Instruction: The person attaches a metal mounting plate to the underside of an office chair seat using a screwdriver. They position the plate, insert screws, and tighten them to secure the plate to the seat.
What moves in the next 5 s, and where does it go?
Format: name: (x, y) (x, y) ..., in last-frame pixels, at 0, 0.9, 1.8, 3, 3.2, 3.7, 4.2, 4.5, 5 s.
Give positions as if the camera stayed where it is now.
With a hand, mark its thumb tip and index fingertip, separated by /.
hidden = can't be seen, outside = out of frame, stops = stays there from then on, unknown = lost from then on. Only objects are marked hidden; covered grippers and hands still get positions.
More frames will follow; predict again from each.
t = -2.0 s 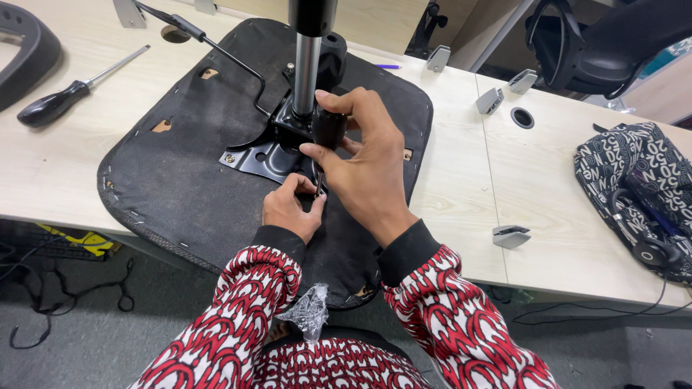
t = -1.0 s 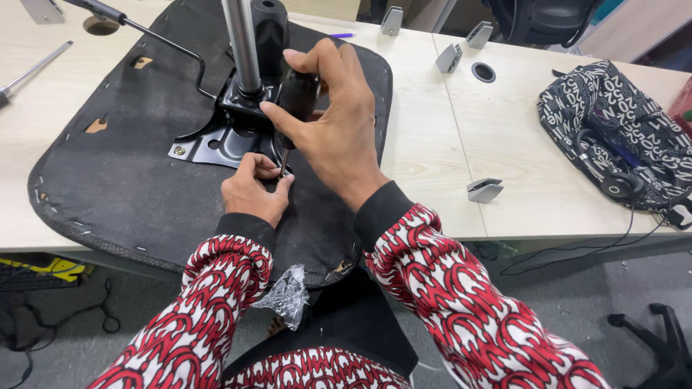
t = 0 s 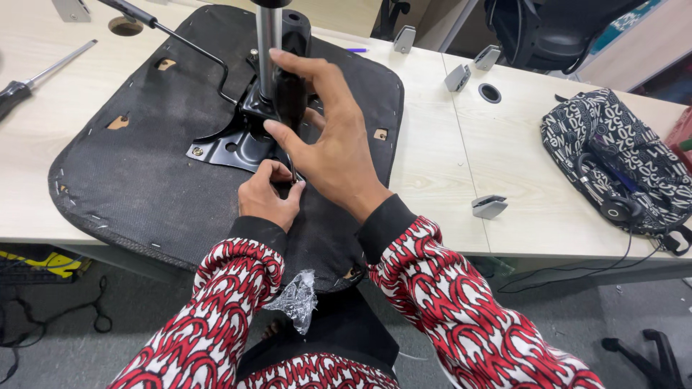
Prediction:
black-handled screwdriver: (290, 110) (297, 108) (292, 106) (295, 106) (301, 112) (306, 111) (302, 105) (294, 105) (300, 108)
right hand: (271, 131)/(283, 62) (280, 127)/(295, 64) (273, 121)/(288, 61) (272, 121)/(289, 64) (275, 118)/(297, 68) (276, 113)/(301, 62) (279, 106)/(297, 50) (278, 117)/(292, 64) (270, 106)/(292, 62)

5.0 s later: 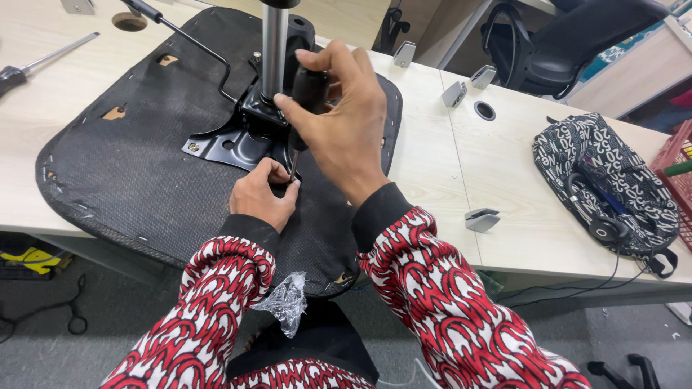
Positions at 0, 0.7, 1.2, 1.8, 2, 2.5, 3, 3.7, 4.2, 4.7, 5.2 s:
right hand: (277, 102)/(301, 59) (271, 123)/(287, 61) (269, 109)/(292, 54) (273, 112)/(295, 55) (267, 108)/(283, 48) (280, 100)/(314, 46) (276, 102)/(314, 48) (282, 111)/(307, 59) (278, 112)/(291, 51) (275, 118)/(283, 55) (281, 113)/(294, 55)

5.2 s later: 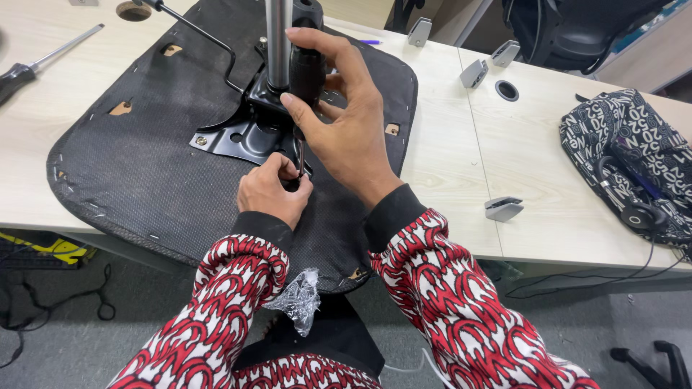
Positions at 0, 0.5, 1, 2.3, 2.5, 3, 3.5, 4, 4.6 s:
black-handled screwdriver: (305, 93) (305, 97) (307, 93) (308, 91) (303, 90) (294, 95) (309, 93) (305, 95) (326, 99)
right hand: (285, 105)/(296, 42) (285, 109)/(295, 49) (288, 103)/(299, 47) (278, 89)/(301, 22) (280, 95)/(295, 29) (269, 96)/(280, 40) (289, 105)/(304, 41) (281, 100)/(293, 35) (299, 91)/(333, 41)

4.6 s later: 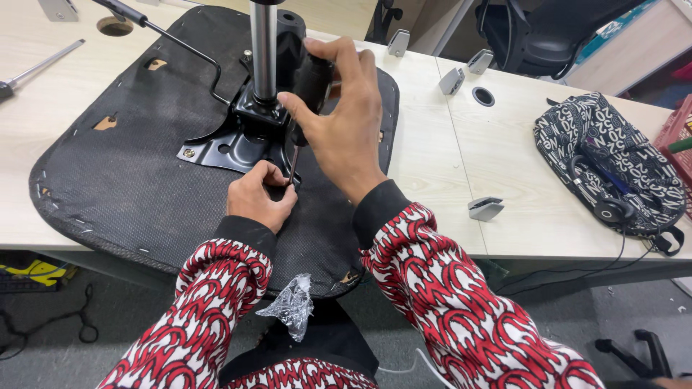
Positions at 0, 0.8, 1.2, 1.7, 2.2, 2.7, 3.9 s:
black-handled screwdriver: (308, 104) (299, 95) (291, 104) (271, 100) (293, 99) (440, 111) (426, 199)
small metal screw: (291, 184) (288, 183) (288, 184) (285, 185) (287, 184) (289, 182) (229, 219)
left hand: (295, 180)/(280, 176) (293, 181)/(277, 179) (292, 182)/(277, 180) (291, 184)/(276, 183) (292, 184)/(277, 183) (291, 182)/(276, 181) (313, 205)/(255, 178)
right hand: (281, 97)/(311, 46) (271, 104)/(285, 48) (260, 112)/(275, 52) (246, 116)/(248, 47) (267, 105)/(286, 45) (451, 77)/(505, 39) (400, 167)/(403, 146)

